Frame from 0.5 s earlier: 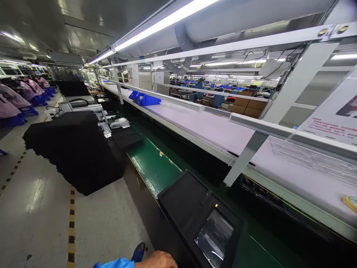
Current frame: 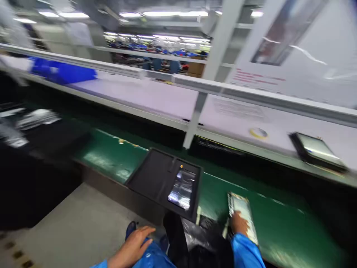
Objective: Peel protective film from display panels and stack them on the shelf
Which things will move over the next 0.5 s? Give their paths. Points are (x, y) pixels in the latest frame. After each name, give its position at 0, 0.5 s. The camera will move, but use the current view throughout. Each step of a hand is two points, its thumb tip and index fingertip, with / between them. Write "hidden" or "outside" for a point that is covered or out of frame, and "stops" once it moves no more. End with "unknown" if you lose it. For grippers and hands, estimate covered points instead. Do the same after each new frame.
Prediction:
left hand: (151, 241)/(157, 231) (183, 239)/(187, 232)

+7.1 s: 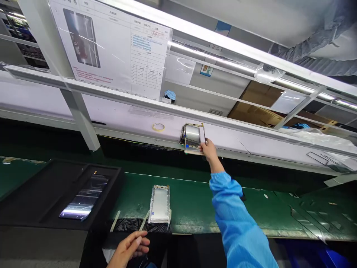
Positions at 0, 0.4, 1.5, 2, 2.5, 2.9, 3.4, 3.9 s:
gold-framed glass touch panel: (195, 138) (191, 134) (189, 132) stops
gold-framed glass touch panel: (160, 204) (160, 204) (159, 199) (147, 206) (121, 212) (106, 229) (86, 260) (83, 267)
clear protective film: hidden hidden hidden hidden (118, 212) (101, 230) (160, 192) hidden
left hand: (141, 235)/(147, 234) (126, 239)/(133, 238) (87, 261)/(95, 262) (129, 213)/(136, 217) (112, 215)/(123, 210) (91, 235)/(104, 234) outside/(83, 254) outside/(79, 264)
right hand: (199, 142)/(202, 138) (197, 133)/(197, 134) (155, 218)/(152, 207) (148, 221)/(143, 210) (100, 262)/(105, 238) outside (163, 199)/(170, 198) (115, 225)/(119, 229)

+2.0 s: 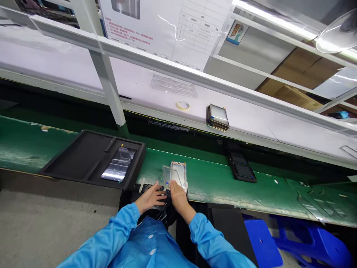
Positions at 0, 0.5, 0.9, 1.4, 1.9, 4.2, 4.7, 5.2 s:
gold-framed glass touch panel: (171, 179) (152, 181) (143, 192) (134, 212) (134, 216) (170, 183) (222, 116) (219, 115)
clear protective film: hidden (151, 181) (140, 193) (190, 170) hidden hidden hidden hidden
left hand: (159, 183)/(163, 187) (147, 183)/(153, 180) (134, 196)/(142, 196) (121, 217)/(131, 208) (119, 217)/(130, 214) unknown
right hand: (173, 191)/(168, 181) (144, 215)/(144, 199) (130, 222)/(133, 222) (196, 177)/(200, 176) (155, 192)/(156, 195) (181, 199)/(184, 185) (234, 119)/(235, 115) (228, 123)/(228, 119)

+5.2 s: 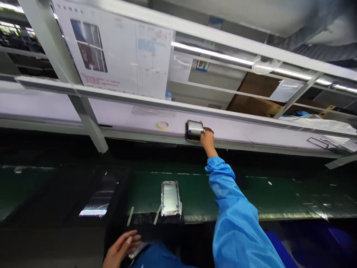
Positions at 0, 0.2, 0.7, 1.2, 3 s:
gold-framed glass touch panel: (170, 197) (170, 197) (168, 196) (160, 205) outside
clear protective film: hidden hidden (168, 196) (160, 205) (217, 258)
left hand: (130, 237)/(136, 234) (128, 237)/(134, 236) (122, 245)/(128, 245) (123, 243)/(129, 242) outside/(132, 266)
right hand: (201, 135)/(201, 132) (180, 184)/(175, 177) (170, 212)/(164, 204) (154, 231)/(155, 213) (221, 267)/(217, 256)

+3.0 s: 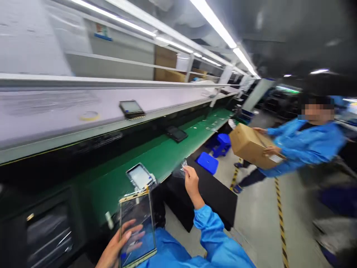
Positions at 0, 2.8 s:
gold-framed glass touch panel: (137, 227) (131, 102)
right hand: (182, 170)/(180, 169) (134, 100)/(135, 98)

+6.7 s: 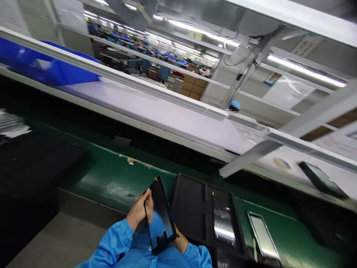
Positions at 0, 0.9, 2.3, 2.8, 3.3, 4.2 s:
silver-backed display panel: (166, 212) (186, 217) hidden hidden hidden hidden
silver-backed display panel: (158, 216) (182, 218) hidden (190, 204) stops
silver-backed display panel: (120, 141) (120, 141) (135, 141) (128, 149) (187, 203) (231, 220)
left hand: (148, 191)/(147, 190) (186, 205)/(182, 200) unknown
right hand: (162, 212)/(154, 210) (193, 222)/(190, 217) (138, 149)/(137, 144) (133, 161)/(132, 155) (189, 221)/(196, 205) (229, 226)/(227, 219)

